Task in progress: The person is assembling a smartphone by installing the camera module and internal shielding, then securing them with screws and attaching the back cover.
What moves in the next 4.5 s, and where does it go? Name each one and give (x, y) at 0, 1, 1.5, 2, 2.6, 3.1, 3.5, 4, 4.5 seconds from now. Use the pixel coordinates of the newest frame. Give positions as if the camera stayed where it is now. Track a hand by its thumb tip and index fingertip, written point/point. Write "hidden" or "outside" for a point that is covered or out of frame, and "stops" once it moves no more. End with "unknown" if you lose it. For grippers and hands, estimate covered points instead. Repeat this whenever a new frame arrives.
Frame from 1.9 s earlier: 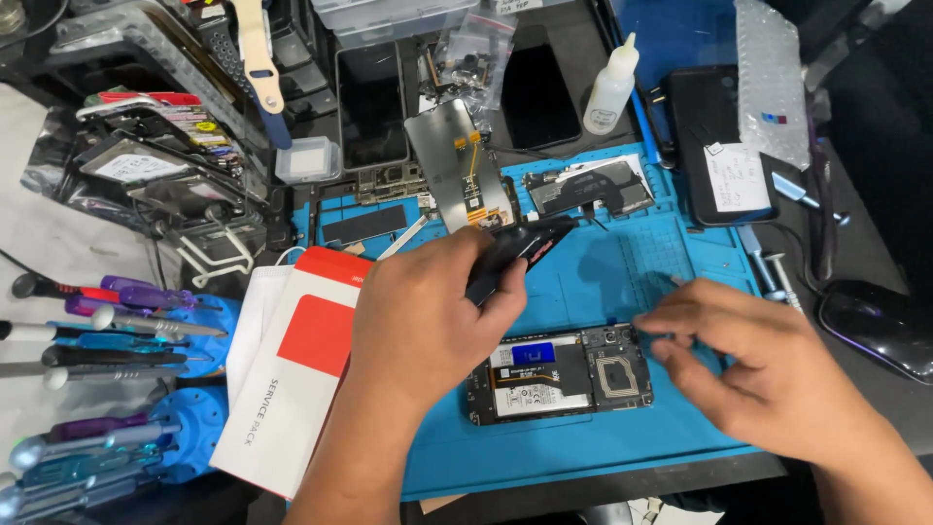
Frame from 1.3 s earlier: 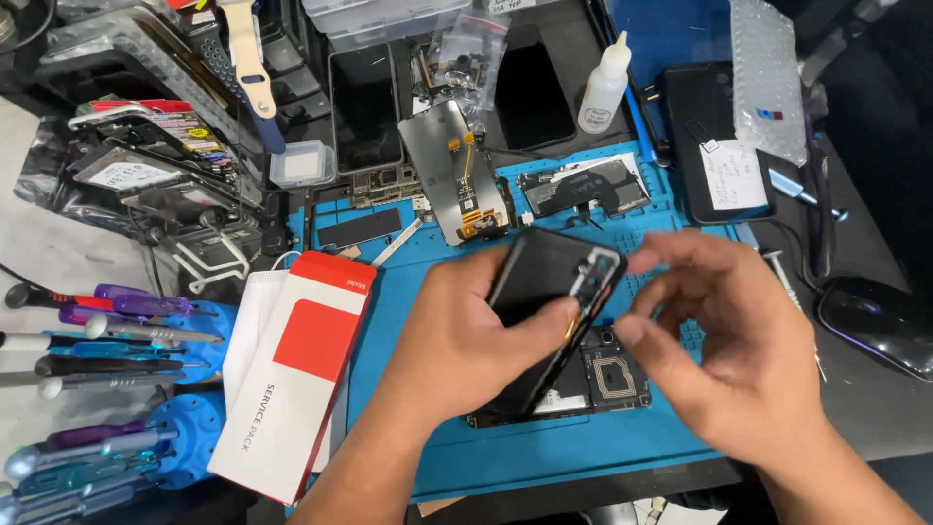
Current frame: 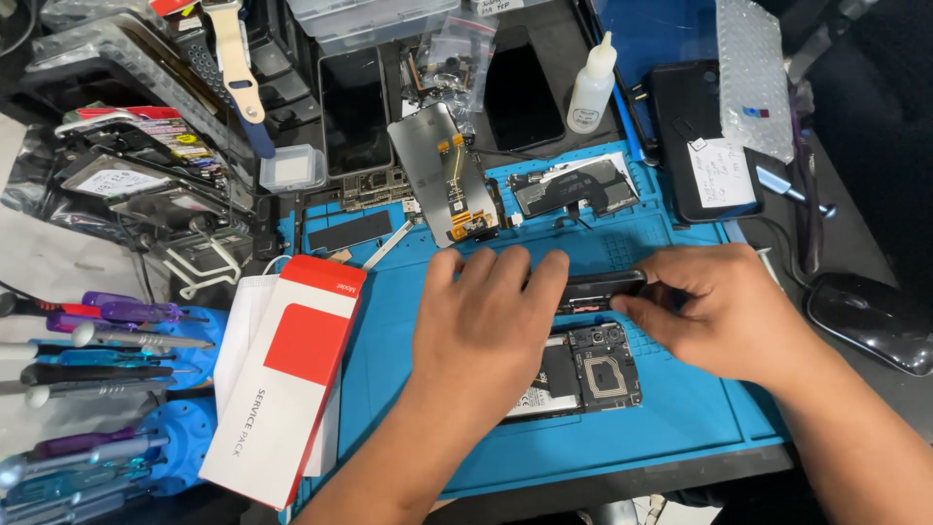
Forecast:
black phone back cover: (551, 296) (552, 319) (551, 320) (557, 318) (561, 314) (547, 293) (566, 297) (549, 301) (551, 303)
left hand: (517, 280)/(547, 263) (486, 327)/(522, 320) (478, 325)/(520, 314) (511, 319)/(539, 315) (498, 318)/(540, 302) (545, 323)/(538, 271) (522, 285)/(554, 280) (512, 308)/(544, 272) (515, 302)/(548, 267)
right hand: (617, 301)/(667, 314) (603, 323)/(613, 315) (606, 325)/(610, 311) (605, 327)/(615, 317) (604, 324)/(611, 312) (613, 310)/(614, 253) (627, 305)/(617, 259) (623, 311)/(629, 273) (583, 349)/(573, 325)

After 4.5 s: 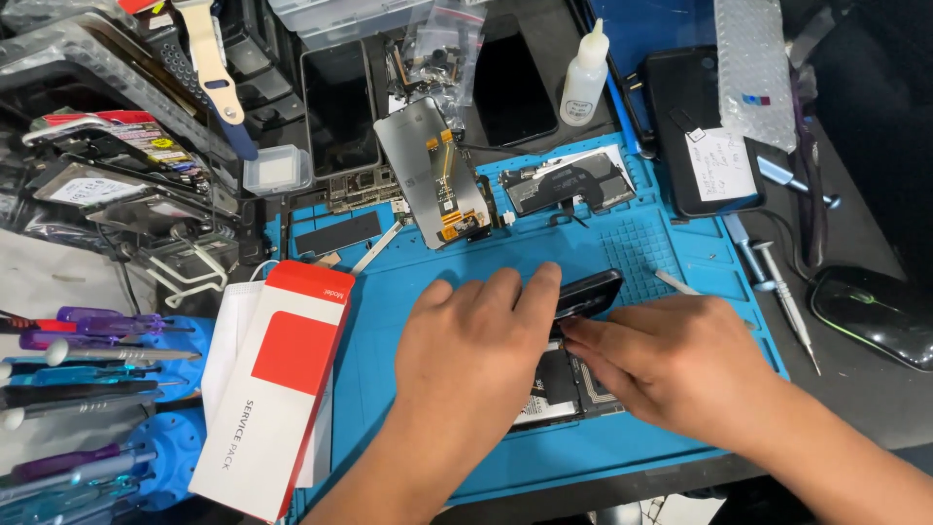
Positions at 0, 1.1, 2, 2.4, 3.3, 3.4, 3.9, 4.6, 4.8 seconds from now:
black phone back cover: (547, 306) (528, 306) (536, 323) (538, 325) (539, 318) (540, 318) (542, 323) (543, 323) (554, 325)
left hand: (509, 305)/(543, 268) (522, 368)/(528, 365) (536, 387)/(528, 374) (536, 388)/(528, 377) (526, 373)/(544, 355) (530, 372)/(548, 353) (542, 377)/(543, 359) stops
right hand: (581, 352)/(570, 327) (611, 357)/(569, 351) (609, 342)/(627, 340) (582, 338)/(636, 323) (570, 338)/(623, 275) (569, 338)/(623, 273) (572, 338)/(624, 274) (579, 339)/(626, 272) (653, 323)/(667, 279)

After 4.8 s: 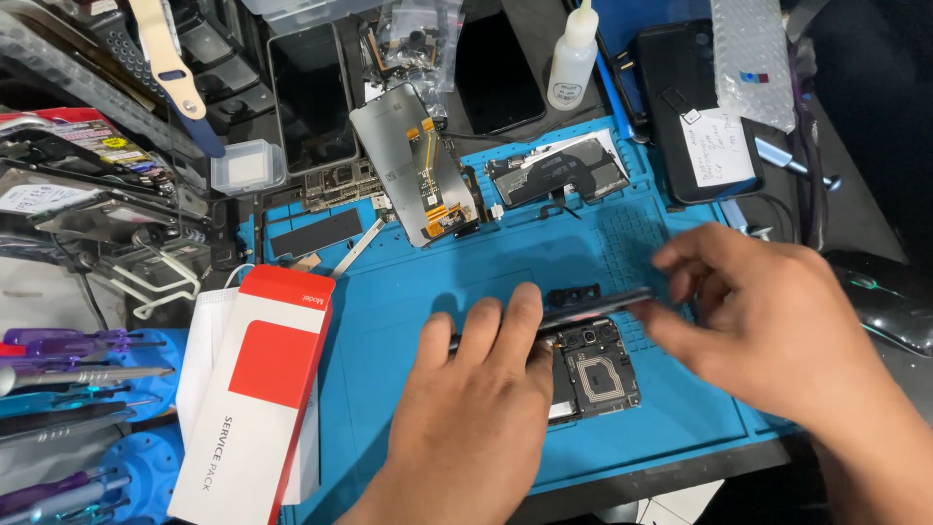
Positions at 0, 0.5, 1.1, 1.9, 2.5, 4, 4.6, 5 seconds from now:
black phone back cover: (548, 321) (559, 316) (559, 314) stops
flat metal pry tool: (679, 284) (679, 284) (699, 291) (705, 346) (637, 330) (614, 324) (619, 326) (624, 329)
left hand: (540, 377)/(537, 357) (538, 384)/(535, 364) (538, 383)/(532, 369) stops
right hand: (650, 315)/(664, 269) (760, 275)/(753, 262) (681, 306)/(709, 289) (713, 360)/(711, 337) (623, 338)/(618, 341) (605, 337)/(609, 328) (606, 335)/(606, 333) (612, 332)/(608, 332)

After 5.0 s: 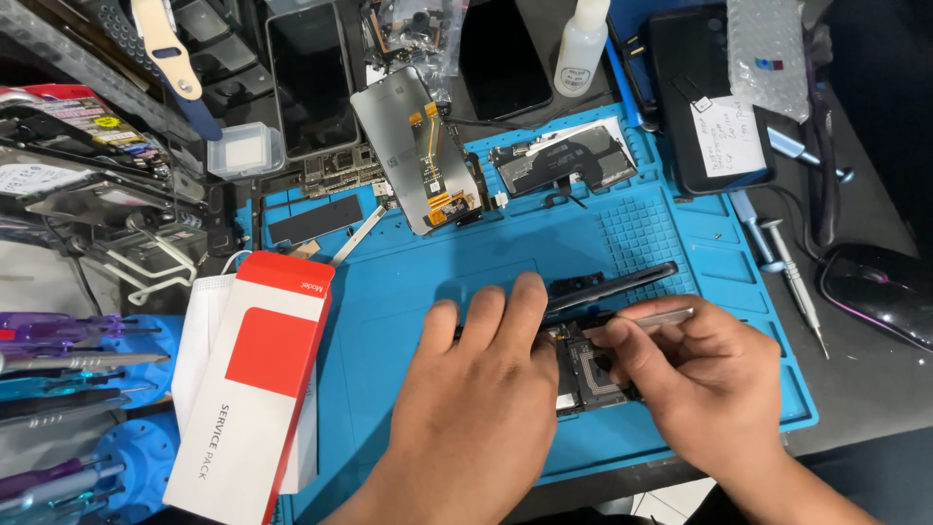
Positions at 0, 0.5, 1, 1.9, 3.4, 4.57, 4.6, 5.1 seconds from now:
black phone back cover: (566, 300) (563, 303) (561, 300) (564, 338) (560, 287) (565, 295) (564, 295) (567, 303)
flat metal pry tool: (641, 322) (669, 327) (855, 285) (581, 254) hidden hidden hidden (681, 266)
left hand: (534, 368)/(532, 368) (523, 370)/(532, 378) (505, 315)/(527, 290) (524, 384)/(546, 343) (517, 295)/(547, 255) (496, 318)/(518, 286) (494, 320)/(518, 288) (473, 337)/(526, 308)
right hand: (618, 325)/(614, 326) (638, 331)/(634, 331) (833, 290)/(820, 286) (599, 274)/(602, 283) (631, 297)/(643, 290) (706, 263)/(683, 241) (700, 264)/(673, 240) (686, 265)/(683, 260)

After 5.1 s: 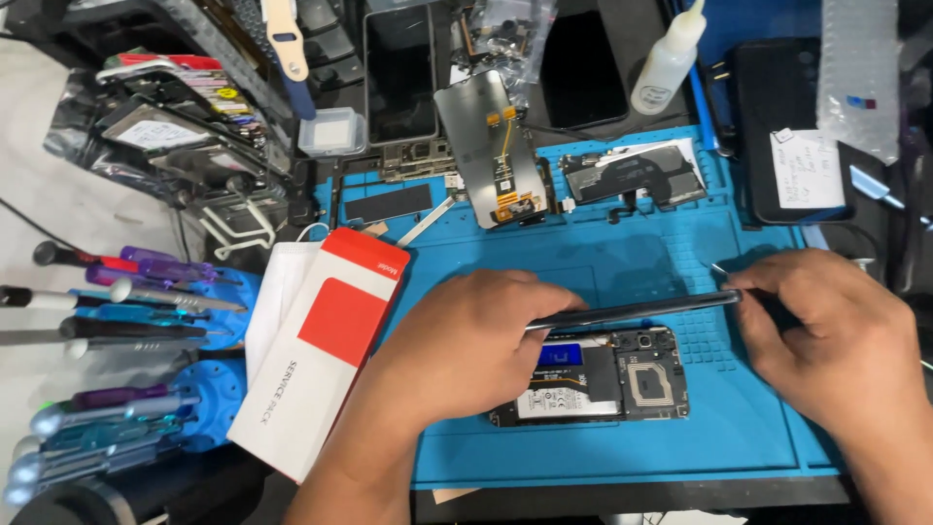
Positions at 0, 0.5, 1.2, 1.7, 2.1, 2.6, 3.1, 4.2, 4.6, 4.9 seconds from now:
black phone back cover: (620, 312) (621, 310) (616, 315) (612, 297) stops
small black camera lens module: hidden hidden (651, 319) (655, 318) (653, 313) (647, 340) stops
left hand: (527, 330)/(580, 311) (525, 327)/(575, 309) (509, 326)/(556, 309) (512, 316)/(549, 281) stops
right hand: (746, 291)/(742, 286) (722, 323)/(723, 273) (709, 338)/(710, 294) (704, 343)/(689, 319) (688, 329)/(689, 309) (677, 348)/(698, 356) (694, 354)/(666, 325) (676, 360)/(668, 337) (675, 371)/(662, 336) (670, 361)/(657, 336)

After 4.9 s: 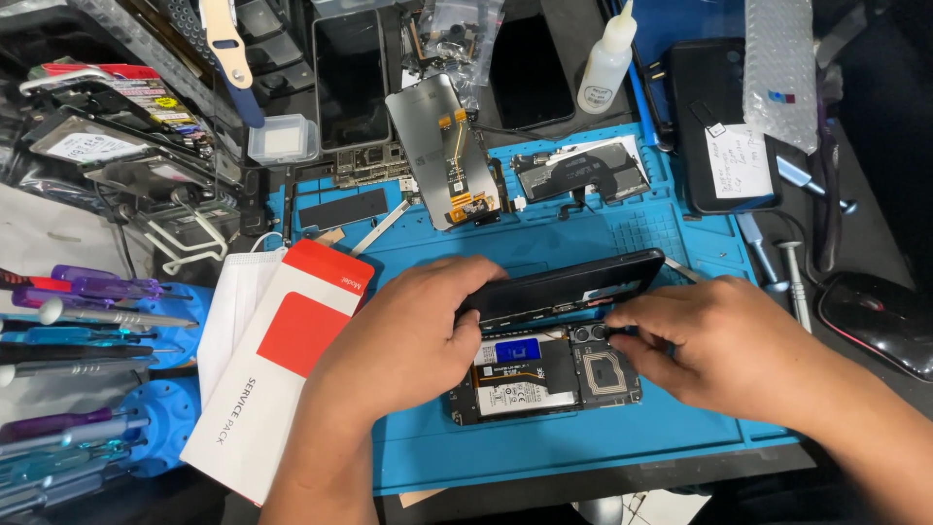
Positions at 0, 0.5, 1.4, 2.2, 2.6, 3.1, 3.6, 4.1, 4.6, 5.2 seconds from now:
small black camera lens module: (593, 332) (595, 335) (594, 333) (604, 338) (588, 339) (664, 345) (691, 357) (689, 378) (701, 372) (696, 328)
right hand: (621, 348)/(609, 325) (619, 347)/(612, 319) (624, 330)/(617, 331) (626, 357)/(609, 321) (597, 357)/(585, 325) (673, 364)/(669, 327) (697, 374)/(699, 336) (694, 399)/(718, 358) (699, 398)/(741, 355) (722, 338)/(699, 319)

